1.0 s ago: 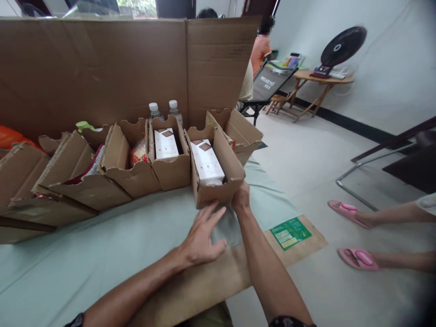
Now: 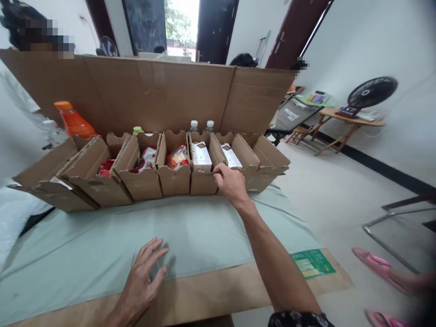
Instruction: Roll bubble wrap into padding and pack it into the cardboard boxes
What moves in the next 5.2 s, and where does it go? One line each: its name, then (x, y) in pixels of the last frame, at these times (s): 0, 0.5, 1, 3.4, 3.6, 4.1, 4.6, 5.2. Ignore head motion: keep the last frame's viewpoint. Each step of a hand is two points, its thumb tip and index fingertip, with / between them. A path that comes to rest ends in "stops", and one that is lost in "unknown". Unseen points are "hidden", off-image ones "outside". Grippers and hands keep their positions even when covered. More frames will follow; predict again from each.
cardboard box with white carton: (203, 163) (190, 235) (194, 215) (195, 193) stops
bubble wrap strip: hidden hidden hidden (12, 210) (19, 215) (35, 210) outside (84, 248)
left hand: (161, 262)/(168, 252) (156, 286)/(165, 268) (173, 277)/(162, 236) (46, 212)/(50, 202) (52, 223)/(39, 208) outside outside (85, 273)/(93, 253)
right hand: (216, 174)/(212, 172) outside/(209, 305) (218, 220)/(223, 203) unknown

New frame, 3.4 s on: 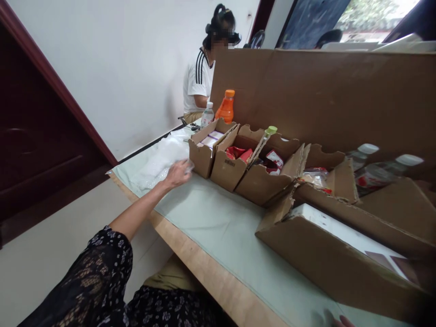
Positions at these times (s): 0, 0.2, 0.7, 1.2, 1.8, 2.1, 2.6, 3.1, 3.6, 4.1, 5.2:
bubble wrap strip: (174, 156) (174, 161) (180, 162) (162, 175) (195, 206) (207, 216) (277, 299) (266, 287) (268, 283) (263, 278) (241, 263)
bubble wrap strip: hidden hidden hidden hidden hidden (186, 219) (190, 215) (163, 177) (163, 183) stops
left hand: (187, 168)/(190, 162) (186, 176)/(184, 162) (148, 161)/(150, 163) (161, 177)/(162, 170) (203, 229)/(205, 217) (171, 212)/(172, 207) (168, 194)/(168, 191) (190, 199)/(189, 189) (225, 237)/(221, 230) (243, 258)/(249, 256) (221, 207)/(224, 201)

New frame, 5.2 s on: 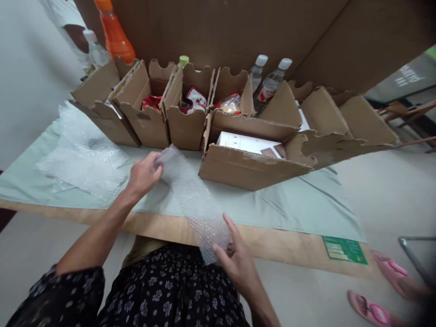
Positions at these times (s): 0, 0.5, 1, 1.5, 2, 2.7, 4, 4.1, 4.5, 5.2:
bubble wrap strip: (194, 202) (179, 205) (176, 189) (176, 192) (174, 196) (171, 196) (250, 115) (236, 130) (215, 136) (214, 141)
left hand: (160, 167)/(162, 160) (164, 245)/(183, 224) (168, 205)/(168, 188) (165, 216)/(170, 208) (165, 215)/(169, 205) (161, 197)/(162, 191) (178, 201)/(182, 194) (178, 202)/(183, 196) (178, 202)/(183, 198) (177, 193)/(181, 180)
right hand: (218, 242)/(223, 215) (194, 243)/(188, 232) (192, 219)/(181, 210) (184, 212)/(177, 207) (184, 211)/(177, 207) (180, 204)/(177, 193) (266, 111)/(268, 109) (247, 116)/(252, 116) (216, 126)/(216, 122) (315, 160)/(312, 159)

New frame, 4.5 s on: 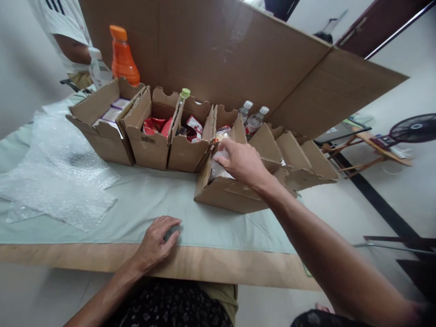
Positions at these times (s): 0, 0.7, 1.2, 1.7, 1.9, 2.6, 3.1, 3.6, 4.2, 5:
cardboard box with white carton: (235, 186) (235, 186) (264, 200) (274, 210) (271, 225) (254, 202) (258, 192) (263, 179) (257, 142) (257, 142)
cardboard box with red rice cracker bag: (227, 127) (227, 127) (227, 127) (227, 127) (227, 127) (227, 127) (227, 127) (227, 127) (227, 127) (254, 203)
bubble wrap strip: (218, 165) (216, 169) (231, 186) (226, 195) (225, 210) (213, 199) (239, 212) (249, 194) hidden hidden
left hand: (176, 229)/(182, 224) (179, 221)/(183, 206) (231, 222)/(225, 190) (223, 235)/(216, 200) (221, 250)/(218, 214) (216, 245)/(204, 208) (231, 278)/(241, 235) (249, 252)/(259, 218) (226, 232)/(233, 219) (191, 228)/(189, 205)
right hand: (219, 156)/(219, 153) (304, 198)/(300, 195) (279, 223)/(282, 215) (294, 238)/(294, 218) (294, 260)/(294, 235) (289, 226)/(289, 207) (277, 196)/(270, 177) (279, 191)/(264, 186) (274, 191)/(265, 186) (288, 242)/(280, 236)

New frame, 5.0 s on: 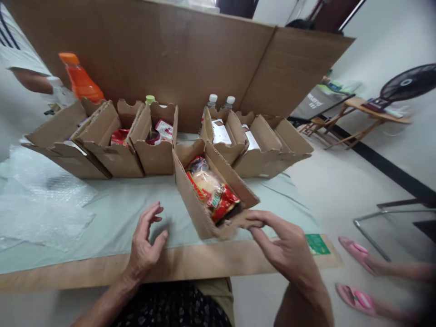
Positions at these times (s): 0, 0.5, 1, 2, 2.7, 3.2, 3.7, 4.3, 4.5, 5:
cardboard box with red rice cracker bag: (211, 191) (228, 201) (225, 175) (227, 170) stops
bubble wrap strip: (44, 223) (44, 223) (44, 223) (44, 218) (158, 228) (172, 209) (174, 210) (165, 214) (162, 209) (165, 214)
left hand: (164, 227)/(159, 206) (192, 213)/(185, 188) (193, 207)/(183, 182) (85, 229)/(91, 228) (117, 223)/(114, 217) unknown
right hand: (251, 222)/(243, 218) (244, 235)/(250, 220) (240, 202)/(240, 196) unknown

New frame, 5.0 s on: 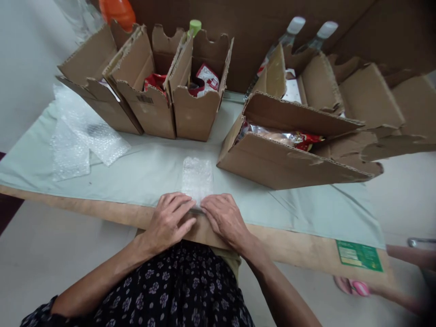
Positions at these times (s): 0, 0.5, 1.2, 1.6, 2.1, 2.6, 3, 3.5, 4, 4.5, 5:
cardboard box with red rice cracker bag: (290, 147) (290, 147) (290, 147) (290, 147) (290, 147) (290, 147) (291, 153) (259, 166) (259, 164) (394, 140) (334, 135)
bubble wrap strip: (197, 184) (195, 183) (193, 195) (258, 209) (307, 175) (307, 170) (314, 167) (289, 186) hidden hidden hidden
left hand: (190, 211)/(195, 200) (188, 199)/(191, 189) (188, 198)/(187, 187) (206, 203)/(208, 193) (209, 200)/(214, 197) (208, 199)/(216, 188) (248, 174)/(242, 141) (208, 189)/(202, 161) (221, 162)/(209, 128) (253, 191)/(229, 129) (239, 170)/(218, 108)
right hand: (203, 205)/(199, 207) (204, 202)/(198, 198) (205, 202)/(199, 198) (279, 215)/(270, 210) (316, 147)/(315, 148) outside (300, 194)/(309, 184) (271, 210)/(281, 200) (246, 226)/(268, 209) (337, 214)/(390, 197) (294, 205)/(345, 185)

